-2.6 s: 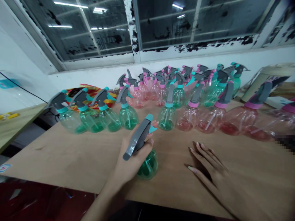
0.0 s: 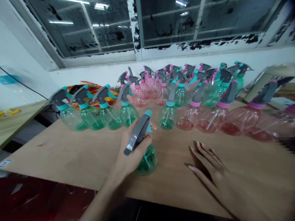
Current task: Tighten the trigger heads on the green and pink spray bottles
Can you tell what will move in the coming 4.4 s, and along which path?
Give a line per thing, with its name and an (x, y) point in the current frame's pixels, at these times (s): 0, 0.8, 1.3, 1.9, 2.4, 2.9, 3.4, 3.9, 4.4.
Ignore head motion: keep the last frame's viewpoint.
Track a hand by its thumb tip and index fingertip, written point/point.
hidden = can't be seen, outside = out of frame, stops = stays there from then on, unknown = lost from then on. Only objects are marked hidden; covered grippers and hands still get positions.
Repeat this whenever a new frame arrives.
green spray bottle with grey trigger head: (145, 152) (145, 152) (145, 153) (147, 153) (144, 149) (145, 126) (147, 114) stops
left hand: (150, 135)/(154, 127) (153, 142)/(155, 123) (151, 140)/(155, 127) (159, 138)/(155, 120) (145, 154)/(139, 133) (149, 134)/(140, 120) (151, 122)/(142, 111) (138, 114)/(130, 113) (129, 114)/(122, 108)

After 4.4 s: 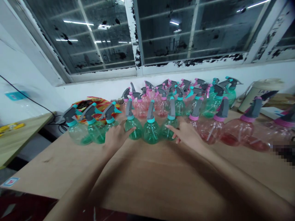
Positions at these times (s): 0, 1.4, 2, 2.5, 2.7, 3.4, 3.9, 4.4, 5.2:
green spray bottle with grey trigger head: (170, 125) (170, 125) (171, 149) (169, 169) (167, 171) (169, 173) (168, 171) (169, 170) (173, 169)
left hand: (134, 127)/(127, 121) (153, 131)/(142, 120) (172, 151)/(160, 130) (183, 151)/(183, 139) (179, 150)/(180, 142) (179, 151)/(178, 147) (180, 156)/(178, 140) (182, 158)/(180, 143) (179, 153)/(181, 145)
right hand: (166, 125)/(173, 120) (166, 126)/(172, 121) (168, 155)/(180, 145) (184, 179)/(180, 158) (199, 174)/(197, 154) (205, 177)/(205, 156) stops

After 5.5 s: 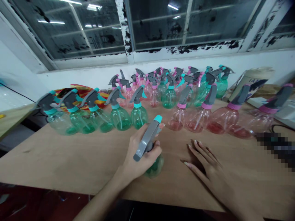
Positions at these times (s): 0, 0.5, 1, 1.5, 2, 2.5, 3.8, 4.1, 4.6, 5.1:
green spray bottle with grey trigger head: (152, 156) (152, 156) (153, 156) (153, 157) (146, 151) (147, 151) stops

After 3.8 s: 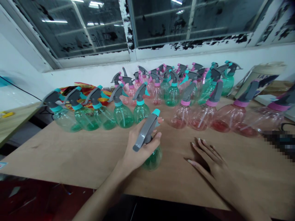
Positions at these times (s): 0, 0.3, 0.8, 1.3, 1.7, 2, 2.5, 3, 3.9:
green spray bottle with grey trigger head: (150, 149) (150, 148) (152, 147) (152, 148) (151, 146) (157, 128) (162, 115) (161, 111) (162, 112)
pink spray bottle with grey trigger head: (182, 112) (182, 112) (182, 112) (182, 112) (182, 112) (182, 112) (182, 112) (182, 112) (183, 130)
left hand: (159, 133)/(161, 121) (161, 127)/(160, 126) (165, 130)/(163, 123) (165, 144)/(154, 117) (157, 146)/(154, 137) (166, 128)/(158, 118) (169, 113)/(161, 105) (169, 110)/(157, 95) (163, 155)/(161, 144)
right hand: (192, 163)/(193, 144) (192, 163)/(194, 144) (193, 164)/(193, 144) (193, 163)/(193, 144) (192, 163)/(192, 144) (195, 157)/(194, 141) (186, 118)/(192, 109) (176, 110)/(185, 106) (178, 132)/(185, 126)

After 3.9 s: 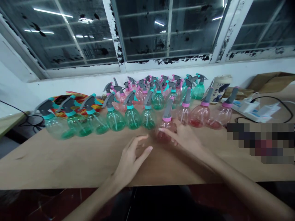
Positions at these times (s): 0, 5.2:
right hand: (161, 129)/(168, 125) (180, 157)/(181, 140)

